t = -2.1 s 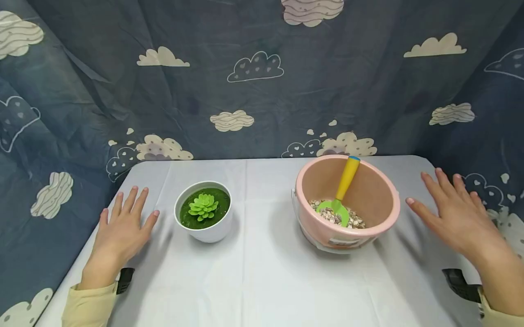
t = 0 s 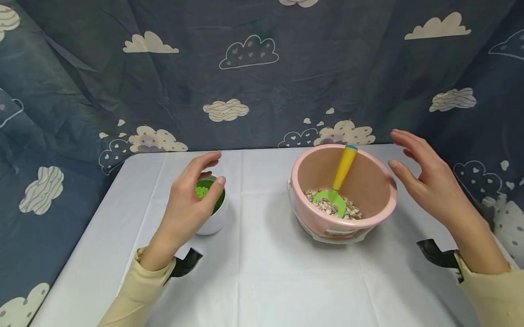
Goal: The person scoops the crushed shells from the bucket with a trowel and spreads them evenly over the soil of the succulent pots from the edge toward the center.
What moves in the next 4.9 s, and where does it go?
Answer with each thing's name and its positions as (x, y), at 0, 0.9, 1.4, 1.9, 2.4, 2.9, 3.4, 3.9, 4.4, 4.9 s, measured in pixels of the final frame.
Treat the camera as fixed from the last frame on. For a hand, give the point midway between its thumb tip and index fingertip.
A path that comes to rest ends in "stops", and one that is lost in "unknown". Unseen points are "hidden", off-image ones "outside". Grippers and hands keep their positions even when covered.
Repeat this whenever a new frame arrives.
green trowel with yellow handle: (338, 183) (338, 183) (338, 183) (337, 183) (336, 183) (336, 183) (337, 184) (347, 169) (348, 160) (350, 164)
left hand: (231, 168) (280, 178) (298, 180) (307, 181) stops
right hand: (395, 150) (375, 139) (361, 140) (353, 144) (352, 146) (349, 154) (347, 158) (362, 143) (364, 139) (362, 145)

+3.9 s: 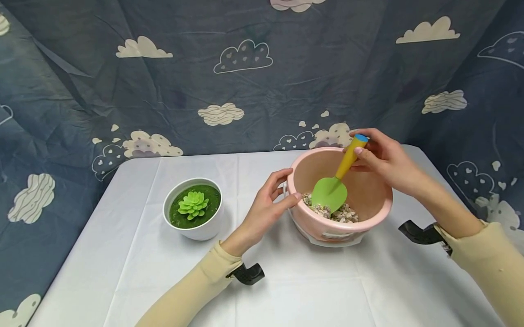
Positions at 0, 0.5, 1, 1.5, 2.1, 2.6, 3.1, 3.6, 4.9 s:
green trowel with yellow handle: (342, 171) (343, 162) (345, 166) (345, 174) (344, 182) (343, 186) (340, 187) (336, 188) (339, 181)
right hand: (357, 145) (359, 142) (356, 148) (352, 149) (350, 160) (349, 163) (345, 161) (339, 163) (355, 149)

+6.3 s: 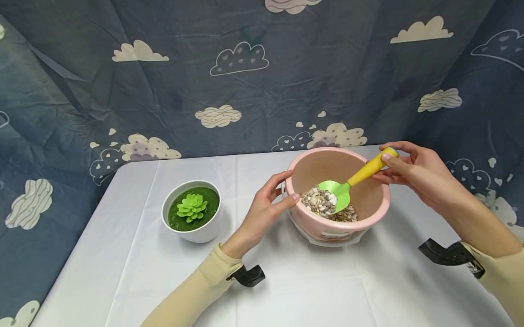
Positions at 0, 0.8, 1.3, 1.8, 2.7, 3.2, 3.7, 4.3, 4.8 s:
green trowel with yellow handle: (353, 181) (366, 180) (367, 178) (366, 172) (351, 166) (323, 166) (293, 169) (265, 171) (238, 172)
left hand: (303, 182) (303, 183) (302, 183) (286, 181) (198, 175) (172, 179) (174, 186) (179, 193) (180, 193)
right hand: (384, 153) (413, 165) (416, 165) (418, 161) (403, 154) (375, 152) (342, 155) (313, 155) (284, 156)

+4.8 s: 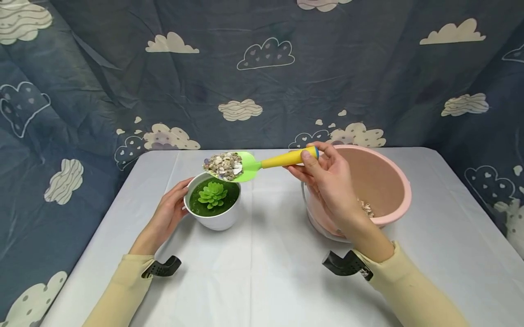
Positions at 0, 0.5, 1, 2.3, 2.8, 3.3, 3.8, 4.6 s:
green trowel with yellow handle: (264, 163) (243, 170) (240, 174) (237, 176) stops
left hand: (202, 182) (200, 184) (205, 189) (206, 196) stops
right hand: (310, 151) (286, 157) (280, 162) (272, 159) (274, 162) (275, 165) stops

